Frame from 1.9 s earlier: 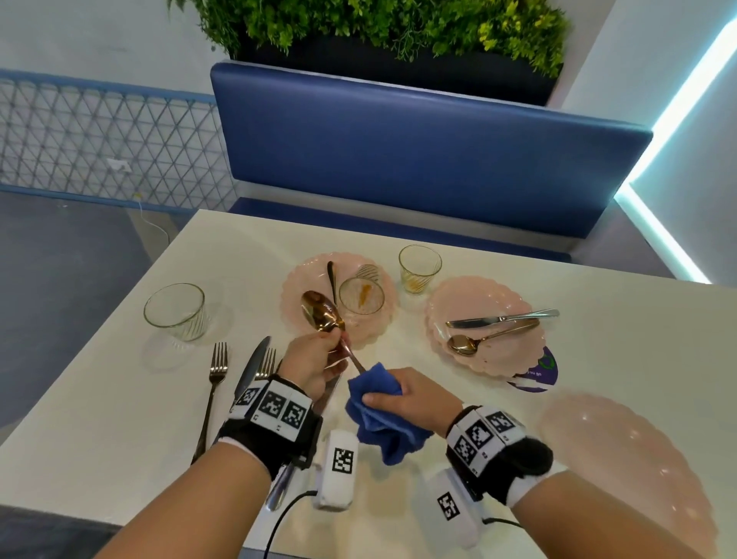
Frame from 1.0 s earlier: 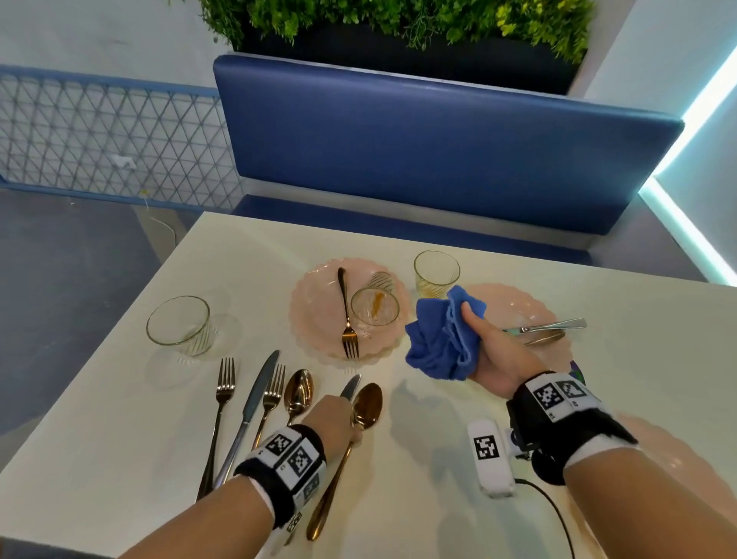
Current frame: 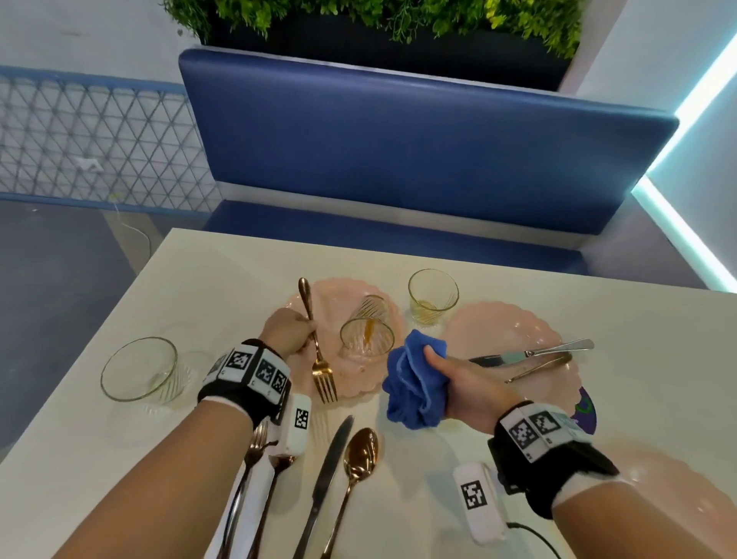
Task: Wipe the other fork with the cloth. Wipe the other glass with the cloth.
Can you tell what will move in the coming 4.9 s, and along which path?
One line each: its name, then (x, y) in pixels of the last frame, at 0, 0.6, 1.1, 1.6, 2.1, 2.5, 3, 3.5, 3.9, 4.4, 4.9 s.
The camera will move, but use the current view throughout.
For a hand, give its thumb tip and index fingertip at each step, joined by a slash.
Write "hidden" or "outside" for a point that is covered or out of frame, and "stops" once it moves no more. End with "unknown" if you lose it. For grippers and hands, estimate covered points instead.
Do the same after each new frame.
blue cloth: (415, 380) (391, 415) (471, 436) (519, 349) (460, 393) (427, 465) (451, 486) (531, 387) (548, 373) (569, 389) (563, 306)
gold fork: (316, 340) (371, 338) (414, 377) (423, 372) (466, 394) (422, 425) (313, 418) (373, 491) (371, 503) stops
clear ribbed glass: (433, 295) (433, 295) (433, 295) (433, 295) (433, 295) (433, 295) (433, 295) (433, 295) (433, 295) (438, 292) (506, 350)
left hand: (316, 322)/(318, 337) (370, 325)/(372, 338) (369, 322)/(372, 313) (362, 390)/(379, 400) (435, 435)/(442, 452) (410, 391)/(426, 398) (313, 386)/(326, 389) (383, 481)/(383, 493) (439, 359)/(420, 338) (454, 312)/(411, 265) (527, 362)/(500, 259)
right hand: (422, 344)/(398, 361) (372, 386)/(374, 386) (449, 421)/(444, 407) (547, 333)/(534, 344) (467, 368)/(450, 375) (407, 441)/(407, 444) (433, 451)/(421, 445) (578, 353)/(532, 351) (552, 372)/(537, 358) (604, 377)/(564, 364) (562, 342)/(567, 288)

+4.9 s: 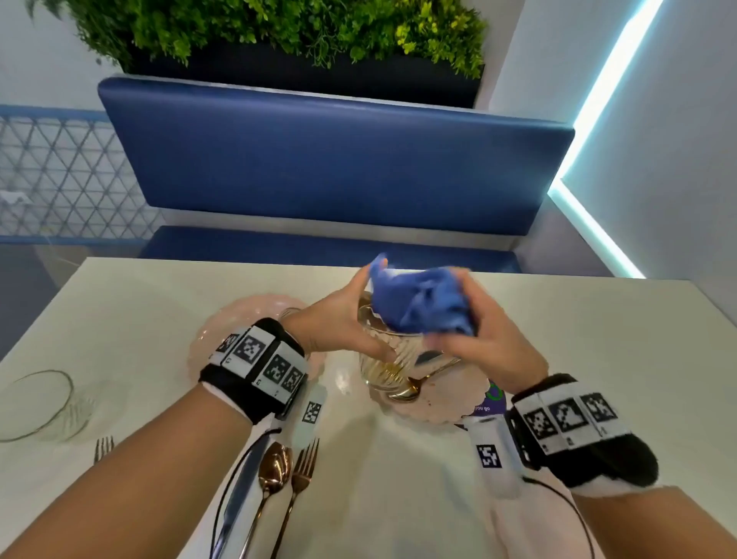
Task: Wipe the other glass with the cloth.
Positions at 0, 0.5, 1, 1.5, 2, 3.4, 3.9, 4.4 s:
blue cloth: (420, 300) (373, 356) (350, 405) (328, 395) (270, 425) (176, 477) (214, 405) (314, 347)
clear ribbed glass: (389, 346) (337, 380) (328, 358) (314, 394) (260, 410) (66, 451) outside outside
left hand: (402, 355)/(385, 263) (361, 372)/(380, 319) (329, 309)/(335, 344) (305, 358)/(313, 335) (234, 352)/(250, 352) (130, 462)/(27, 418) (19, 509)/outside (35, 405)/outside
right hand: (421, 333)/(423, 283) (355, 412)/(353, 347) (322, 393)/(327, 374) (292, 478)/(288, 395) (242, 488)/(225, 391) (177, 406)/(128, 445) (244, 354)/(181, 388) (359, 305)/(294, 328)

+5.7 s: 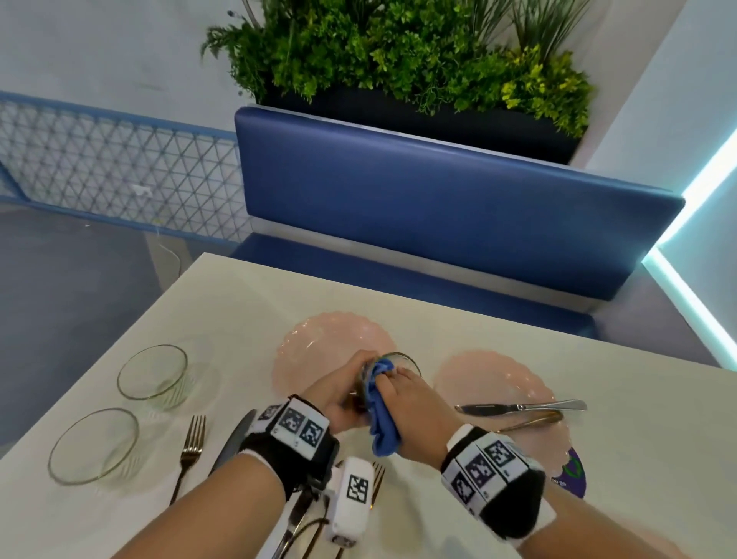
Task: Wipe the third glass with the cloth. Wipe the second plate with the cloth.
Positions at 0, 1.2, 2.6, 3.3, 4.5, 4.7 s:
blue cloth: (381, 409) (387, 420) (401, 410) (469, 406) (456, 368) (425, 351)
clear ribbed glass: (389, 380) (382, 409) (400, 437) (241, 335) stops
pink scalloped plate: (332, 357) (332, 357) (332, 357) (332, 357) (364, 355) (402, 385)
left hand: (380, 352)/(390, 368) (372, 349)/(377, 376) (428, 486)/(391, 379) (267, 344)/(209, 312) (299, 348)/(305, 354) (325, 352)/(339, 353)
right hand: (373, 427)/(373, 393) (352, 448)/(352, 408) (398, 372)/(371, 383) (492, 367)/(476, 381) (449, 333)/(443, 356) (420, 374)/(421, 332)

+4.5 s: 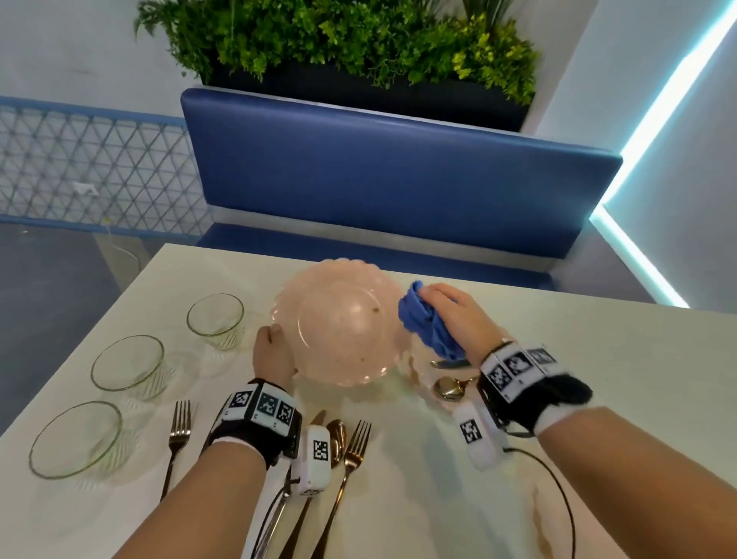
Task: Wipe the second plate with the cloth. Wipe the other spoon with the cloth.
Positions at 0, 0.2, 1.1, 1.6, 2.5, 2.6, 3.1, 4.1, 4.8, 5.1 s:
blue cloth: (426, 319) (397, 310) (534, 382) (577, 450) (690, 490) (667, 477) (656, 436) (518, 408) (437, 413) (470, 349)
pink scalloped plate: (341, 322) (379, 343) (539, 411) (633, 496) (631, 537) stops
gold spoon: (466, 383) (466, 383) (466, 383) (466, 383) (466, 383) (466, 383) (502, 366) (505, 336) (391, 326) (392, 325)
left hand: (277, 323)/(283, 329) (302, 321)/(317, 323) (451, 338)/(479, 359) (562, 390)/(578, 406) (545, 445)/(539, 468) (533, 447)/(531, 466) (501, 365)/(492, 367) (517, 339)/(519, 345) (397, 306)/(403, 308) (338, 321)/(351, 327)
right hand: (417, 289)/(413, 310) (395, 331)/(392, 293) (548, 411)/(527, 371) (574, 468)/(575, 408) (721, 467)/(657, 446) (686, 457)/(655, 447) (703, 399)/(643, 408) (494, 388)/(492, 363) (415, 381)/(431, 369) (456, 325)/(475, 320)

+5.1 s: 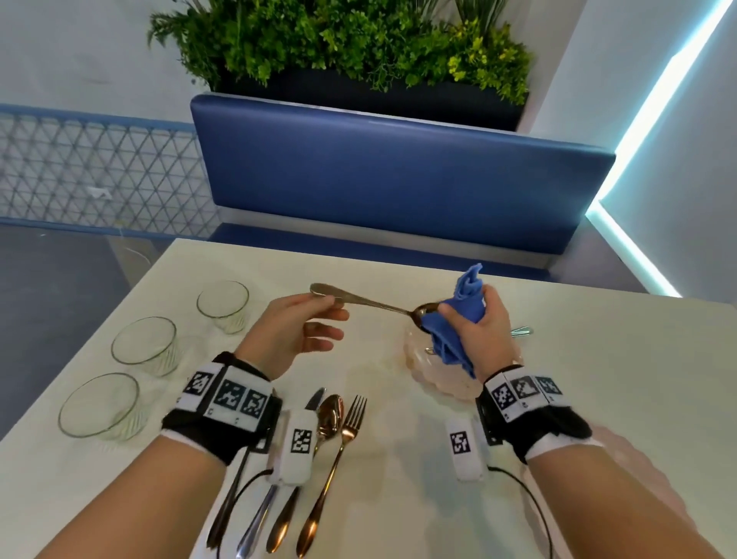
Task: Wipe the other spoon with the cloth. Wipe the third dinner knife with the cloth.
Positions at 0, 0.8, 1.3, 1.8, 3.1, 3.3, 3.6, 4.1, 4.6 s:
blue cloth: (455, 323) (383, 387) (440, 357) (532, 345) (571, 362) (564, 367) (519, 347) (443, 390) (449, 329)
gold spoon: (386, 307) (346, 360) (290, 419) (312, 388) stops
silver dinner knife: (516, 332) (516, 332) (516, 332) (516, 332) (507, 332) (499, 325) (469, 320) (410, 316) (366, 330)
left hand: (333, 295)/(346, 301) (319, 398)/(322, 416) (272, 466)/(271, 481) (293, 467)/(287, 458) (504, 337)/(498, 341) (509, 330)/(502, 334) (475, 299)/(470, 305) (410, 300)/(410, 307) (326, 331)/(333, 345)
right hand: (442, 300)/(460, 297) (363, 363)/(381, 347) (448, 328)/(465, 341) (560, 311)/(504, 317) (582, 335)/(561, 351) (573, 342)/(548, 356) (526, 325)/(512, 326) (422, 370)/(426, 368) (435, 299)/(436, 313)

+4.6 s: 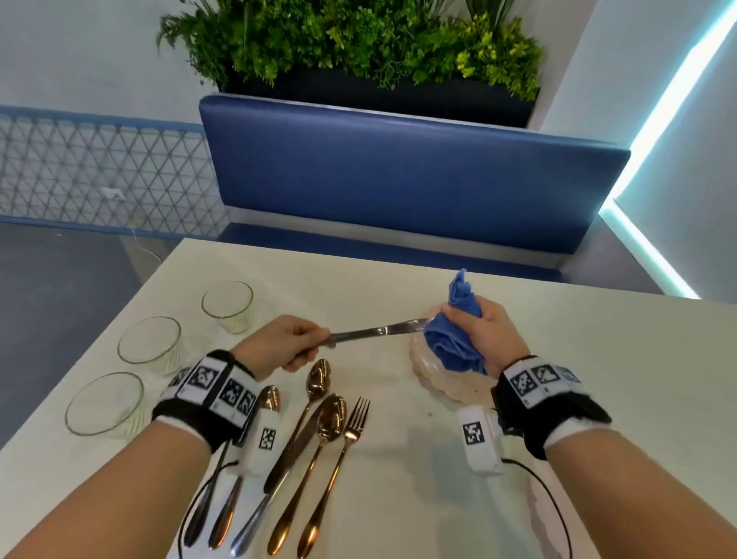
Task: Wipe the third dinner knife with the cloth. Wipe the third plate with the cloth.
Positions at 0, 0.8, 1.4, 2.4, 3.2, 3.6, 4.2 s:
blue cloth: (453, 331) (315, 366) (291, 442) (538, 342) (481, 354) (446, 344) (429, 344)
silver dinner knife: (368, 332) (317, 319) (271, 376) (283, 426) stops
pink scalloped plate: (463, 355) (463, 355) (463, 355) (463, 355) (464, 350) (464, 332) (450, 323)
left hand: (328, 333)/(335, 347) (306, 378)/(293, 367) (287, 375)/(292, 387) (364, 387)/(355, 380) (415, 325)/(425, 326) (401, 312)/(449, 334) (385, 293)/(425, 312)
right hand: (439, 301)/(440, 315) (305, 342)/(304, 343) (267, 429)/(291, 396) (551, 308)/(525, 315) (487, 353)/(478, 326) (450, 383)/(429, 342) (418, 379)/(420, 332)

